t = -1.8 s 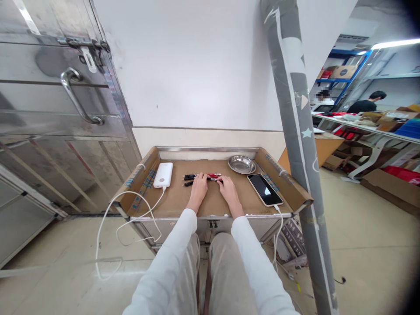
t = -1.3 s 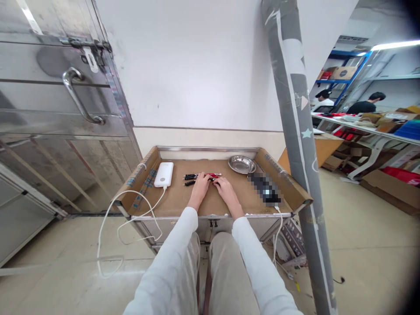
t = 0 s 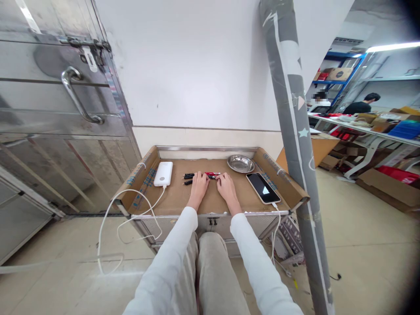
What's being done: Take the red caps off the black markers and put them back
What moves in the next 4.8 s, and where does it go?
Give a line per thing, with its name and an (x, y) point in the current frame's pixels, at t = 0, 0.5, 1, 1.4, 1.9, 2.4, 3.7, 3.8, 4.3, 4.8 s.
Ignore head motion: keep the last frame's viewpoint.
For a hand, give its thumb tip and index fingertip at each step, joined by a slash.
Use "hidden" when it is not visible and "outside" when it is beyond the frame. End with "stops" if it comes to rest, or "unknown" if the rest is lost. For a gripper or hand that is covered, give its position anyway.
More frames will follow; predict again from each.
black marker: (191, 182) (191, 181) (207, 178) (208, 176) (207, 175) (207, 176) (211, 180) stops
left hand: (208, 179)/(207, 179) (195, 180)/(195, 179) (212, 180)/(212, 176) (207, 176)/(205, 170) (203, 175)/(203, 170) (203, 176)/(204, 171) (209, 183)/(211, 182) (208, 182)/(209, 181) (210, 183)/(211, 184) (200, 178)/(203, 177)

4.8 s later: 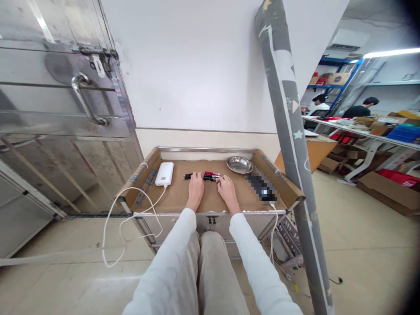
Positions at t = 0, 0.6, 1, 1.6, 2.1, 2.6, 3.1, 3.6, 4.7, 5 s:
black marker: (193, 178) (206, 178) (208, 176) (207, 175) (211, 176) (212, 180) stops
black marker: (192, 175) (192, 175) (192, 175) (192, 175) (192, 175) (192, 175) (192, 175) (192, 175) (209, 177) (210, 175)
left hand: (200, 178)/(203, 177) (209, 179)/(209, 178) (210, 178)/(209, 174) (203, 175)/(203, 172) (207, 178)/(207, 175) (210, 183)/(211, 182) (210, 184)/(212, 184) (205, 180)/(206, 179) (211, 180)/(211, 175) (208, 177)/(208, 171)
right hand: (220, 182)/(216, 183) (218, 181)/(214, 171) (215, 183)/(210, 179) (215, 183)/(212, 180) (220, 179)/(218, 177) (215, 182)/(212, 182) (215, 183)/(213, 184) (221, 183)/(216, 183) (215, 182)/(211, 177) (216, 181)/(212, 176)

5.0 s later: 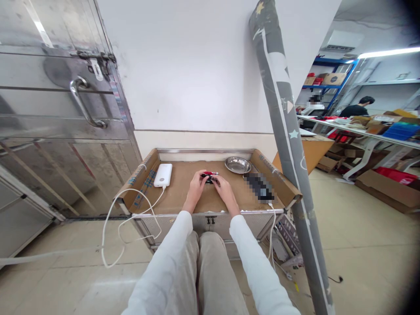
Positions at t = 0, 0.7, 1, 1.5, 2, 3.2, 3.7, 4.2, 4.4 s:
black marker: (208, 176) (208, 177) (208, 176) (209, 184) stops
left hand: (207, 177)/(206, 172) (201, 175)/(202, 172) (201, 175)/(202, 172) (211, 186)/(211, 187) (208, 185)/(210, 184) unknown
right hand: (214, 182)/(210, 177) (213, 181)/(211, 180) (213, 182)/(210, 180) (218, 179)/(214, 178) (211, 187)/(209, 185) (216, 183)/(211, 184) (208, 188)/(202, 184) (209, 185)/(207, 185) (216, 183)/(211, 183)

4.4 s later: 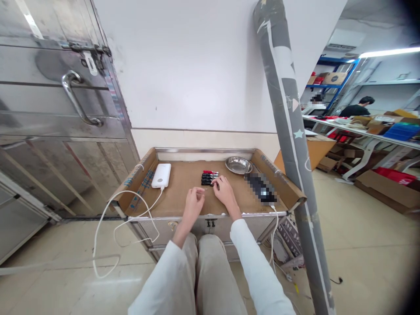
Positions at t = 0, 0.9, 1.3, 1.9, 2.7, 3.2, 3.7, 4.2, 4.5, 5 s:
black marker: (209, 181) (209, 181) (209, 181) (209, 181) (209, 181) (210, 181) (209, 181) (209, 183) (205, 182) (191, 179)
black marker: (209, 184) (210, 183) (210, 182) (209, 180) (190, 178) stops
left hand: (206, 193)/(206, 192) (208, 180)/(209, 179) (209, 181)/(210, 179) (211, 183)/(210, 182) (191, 178)/(195, 178) (206, 182)/(208, 182) (209, 183)/(211, 183) (211, 184)/(211, 184) (207, 180)/(208, 179) (191, 181)/(192, 179)
right hand: (216, 184)/(211, 184) (217, 180)/(215, 179) (213, 183)/(210, 182) (221, 180)/(219, 179) (218, 184)/(212, 180) (216, 182)/(215, 182) (213, 183)/(211, 184) (220, 181)/(218, 180) (214, 183)/(210, 175) (212, 183)/(207, 177)

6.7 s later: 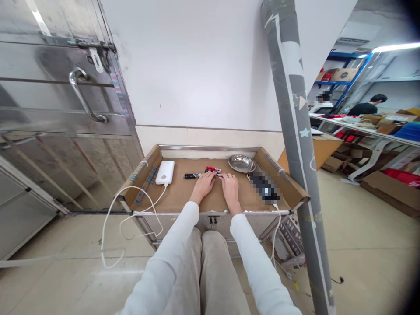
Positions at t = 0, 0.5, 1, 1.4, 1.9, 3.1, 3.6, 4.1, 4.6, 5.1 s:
black marker: (214, 171) (214, 171) (214, 171) (214, 171) (213, 172) (214, 172) (210, 177) (195, 179) stops
black marker: (212, 176) (210, 177) (194, 180) stops
left hand: (214, 179)/(217, 174) (214, 179)/(213, 178) (196, 180)/(197, 178) (203, 180)/(205, 176) (212, 175)/(212, 175) (212, 176)/(217, 171) (214, 180)/(213, 179) (197, 181)/(198, 180) (204, 181)/(208, 177) (210, 182)/(216, 180)
right hand: (221, 177)/(220, 177) (220, 179)/(216, 175) (214, 179)/(210, 173) (217, 177)/(214, 174) (221, 176)/(220, 176) (221, 176)/(220, 175) (223, 178)/(221, 177) (215, 177)/(211, 170) (217, 174)/(214, 171) (221, 176)/(220, 176)

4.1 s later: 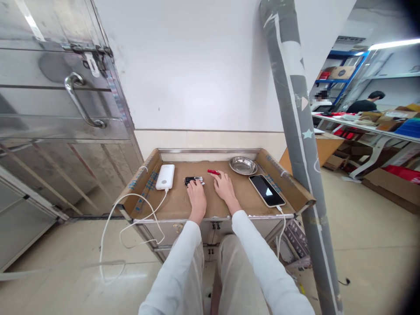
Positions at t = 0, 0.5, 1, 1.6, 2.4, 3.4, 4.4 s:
red marker: (215, 172) (215, 172) (215, 172) (215, 172) (210, 181) (194, 187) (194, 187)
left hand: (198, 186)/(199, 184) (205, 185)/(209, 180) (212, 186)/(217, 183) (215, 180)/(218, 180) (214, 183)/(213, 182) (209, 188)/(212, 188) (197, 190)/(198, 188)
right hand: (216, 180)/(212, 174) (218, 177)/(215, 174) (222, 179)/(222, 179) (222, 181)/(220, 181) (224, 180)/(222, 180) (220, 187)/(215, 183) (218, 187)/(212, 182)

